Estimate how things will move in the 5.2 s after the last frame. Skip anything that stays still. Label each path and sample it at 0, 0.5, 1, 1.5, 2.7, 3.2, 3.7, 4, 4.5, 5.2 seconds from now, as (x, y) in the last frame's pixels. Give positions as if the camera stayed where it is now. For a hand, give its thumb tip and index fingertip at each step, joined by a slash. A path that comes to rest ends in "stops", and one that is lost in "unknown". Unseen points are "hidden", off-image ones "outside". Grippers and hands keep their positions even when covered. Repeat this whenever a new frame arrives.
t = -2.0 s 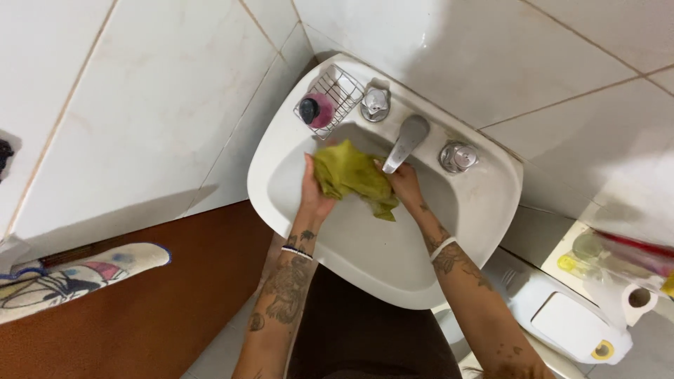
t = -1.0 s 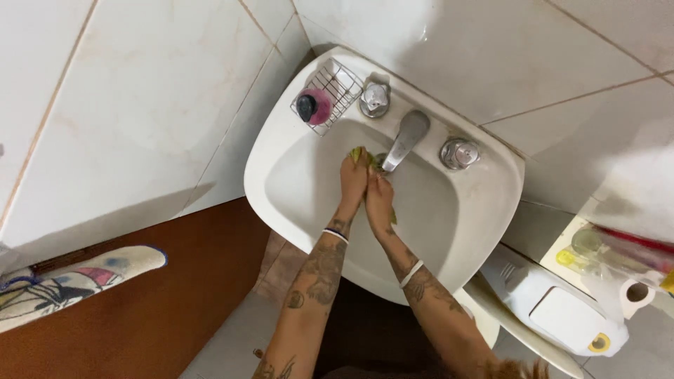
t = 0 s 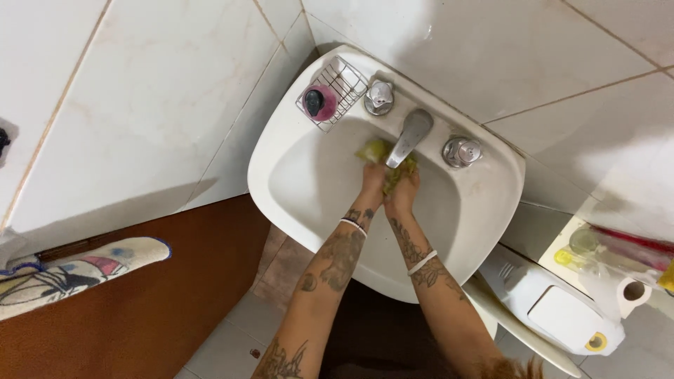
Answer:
yellow-green cloth: (385, 161) (396, 182) (378, 170) (390, 192) (323, 182) (328, 189) (333, 185) stops
left hand: (394, 150)/(382, 156) (393, 163)/(388, 163) (394, 210)/(392, 193) (391, 213)/(388, 213) (324, 202)/(317, 189) (326, 207)/(314, 183) stops
right hand: (388, 167)/(396, 164) (382, 160)/(391, 157) (365, 175)/(377, 164) (387, 170)/(386, 178) (358, 145)/(345, 153) (369, 147)/(359, 160) (365, 149)/(359, 163) (365, 171)/(360, 183) (374, 151)/(366, 165) (364, 184)/(367, 199)

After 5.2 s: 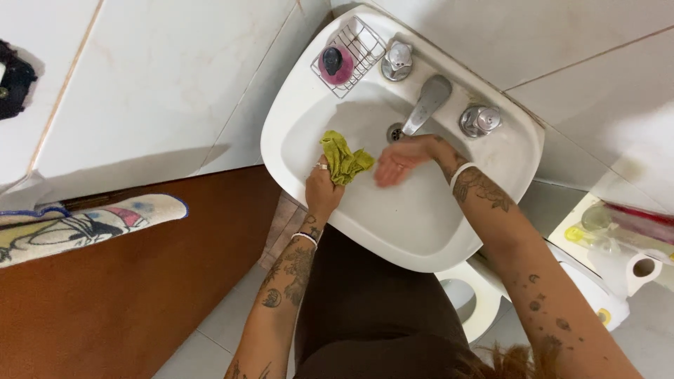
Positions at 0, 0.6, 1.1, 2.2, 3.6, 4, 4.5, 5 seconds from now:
yellow-green cloth: (343, 159) (344, 158) (352, 161) (389, 124) (362, 156) (377, 154) (376, 152) (388, 156)
left hand: (338, 180)/(327, 155) (337, 181)/(325, 155) (354, 181)/(337, 155) (403, 115)/(390, 110) (363, 130)/(365, 140) (396, 142)/(389, 138) (382, 123)/(371, 137) (394, 137)/(388, 129)
right hand: (375, 159)/(377, 175) (387, 178)/(391, 189) (388, 162)/(381, 173) (406, 146)/(417, 133) (382, 137)/(380, 123) (409, 136)/(406, 136) (409, 132)/(404, 134) (422, 131)/(414, 126)

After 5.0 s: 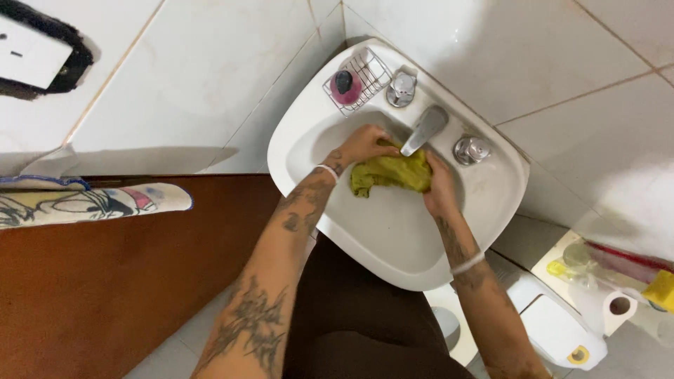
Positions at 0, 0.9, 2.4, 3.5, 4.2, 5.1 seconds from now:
yellow-green cloth: (392, 172) (429, 175) (406, 168) (381, 167) (388, 171) (411, 168)
left hand: (399, 154)/(393, 147) (400, 153)/(394, 154) (370, 125)/(372, 126) (387, 152)/(380, 142) (381, 149)/(372, 151) (412, 136)/(404, 139)
right hand: (426, 151)/(419, 146) (468, 169)/(469, 164) (454, 179)/(458, 172) (397, 186)/(407, 171) (392, 146)/(398, 144) (420, 148)/(414, 149)

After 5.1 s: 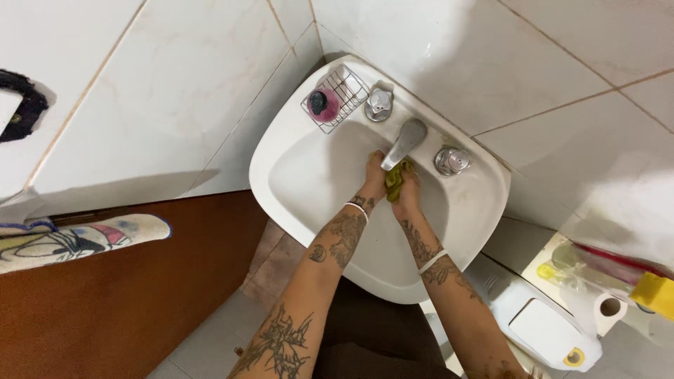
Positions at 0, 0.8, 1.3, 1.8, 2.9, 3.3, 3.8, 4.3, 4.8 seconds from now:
yellow-green cloth: (395, 180) (382, 169) (377, 167) (387, 171) (383, 181) (374, 155) (360, 162) (366, 173) (349, 182)
left hand: (395, 148)/(387, 151) (374, 173)/(371, 169) (344, 176)/(338, 162) (372, 152)/(371, 161) (394, 166)/(376, 167) (379, 164)/(380, 171) (381, 186)/(367, 156) (345, 168)/(331, 143) (314, 180)/(314, 158)
right hand: (401, 161)/(397, 162) (366, 151)/(370, 150) (368, 148)/(373, 159) (391, 158)/(384, 153) (393, 174)/(390, 171) (374, 161)/(380, 158) (369, 171)/(375, 165) (391, 168)/(398, 167) (381, 172)/(374, 164)

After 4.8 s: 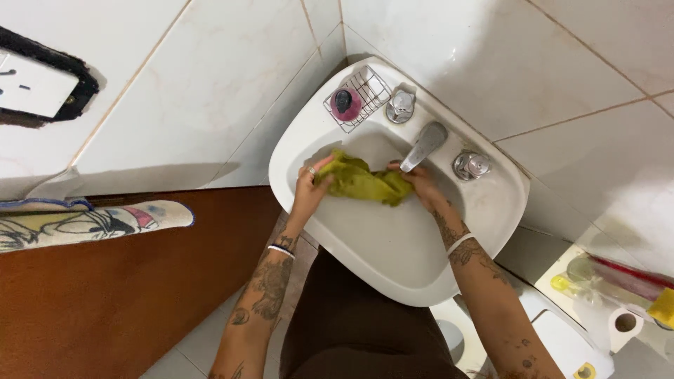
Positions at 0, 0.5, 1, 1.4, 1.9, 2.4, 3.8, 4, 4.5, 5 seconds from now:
yellow-green cloth: (363, 180) (378, 180) (407, 181) (425, 180) (424, 182) (415, 182) (397, 198) (404, 197) (394, 209) (398, 200)
left hand: (330, 176)/(331, 154) (346, 178)/(346, 178) (363, 155)/(354, 151) (377, 156)/(380, 149) (385, 171)/(372, 140) (372, 194)/(358, 140) (397, 180)/(389, 171) (399, 193)/(396, 187) (408, 223)/(399, 213) (404, 213)/(396, 213)
right hand: (396, 172)/(389, 163) (405, 181)/(403, 164) (439, 204)/(440, 168) (450, 215)/(454, 173) (454, 219)/(466, 174) (440, 215)/(463, 171) (396, 180)/(399, 184) (401, 184)/(407, 187) (386, 184)/(385, 183) (406, 171)/(400, 192)

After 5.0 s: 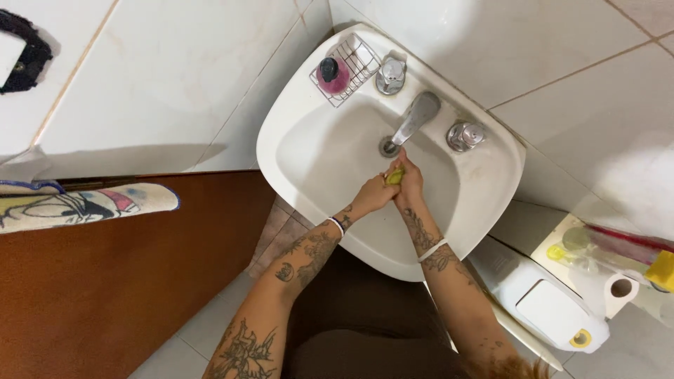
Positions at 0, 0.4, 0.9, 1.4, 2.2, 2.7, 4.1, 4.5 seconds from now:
yellow-green cloth: (394, 178) (391, 184) (384, 152) (396, 151) (375, 142) (367, 156) (382, 158) (388, 155)
left hand: (400, 190)/(393, 191) (398, 195)/(391, 199) (401, 151)/(376, 132) (375, 118)/(371, 128) (364, 123)/(370, 120) (354, 136)/(349, 144) (387, 129)/(386, 132) (398, 139)/(385, 135)
right hand: (402, 147)/(396, 169) (405, 146)/(399, 173) (395, 151)/(396, 140) (416, 150)/(416, 149) (377, 162)/(393, 144) (375, 133)/(381, 130) (396, 140)/(394, 136) (407, 129)/(411, 129)

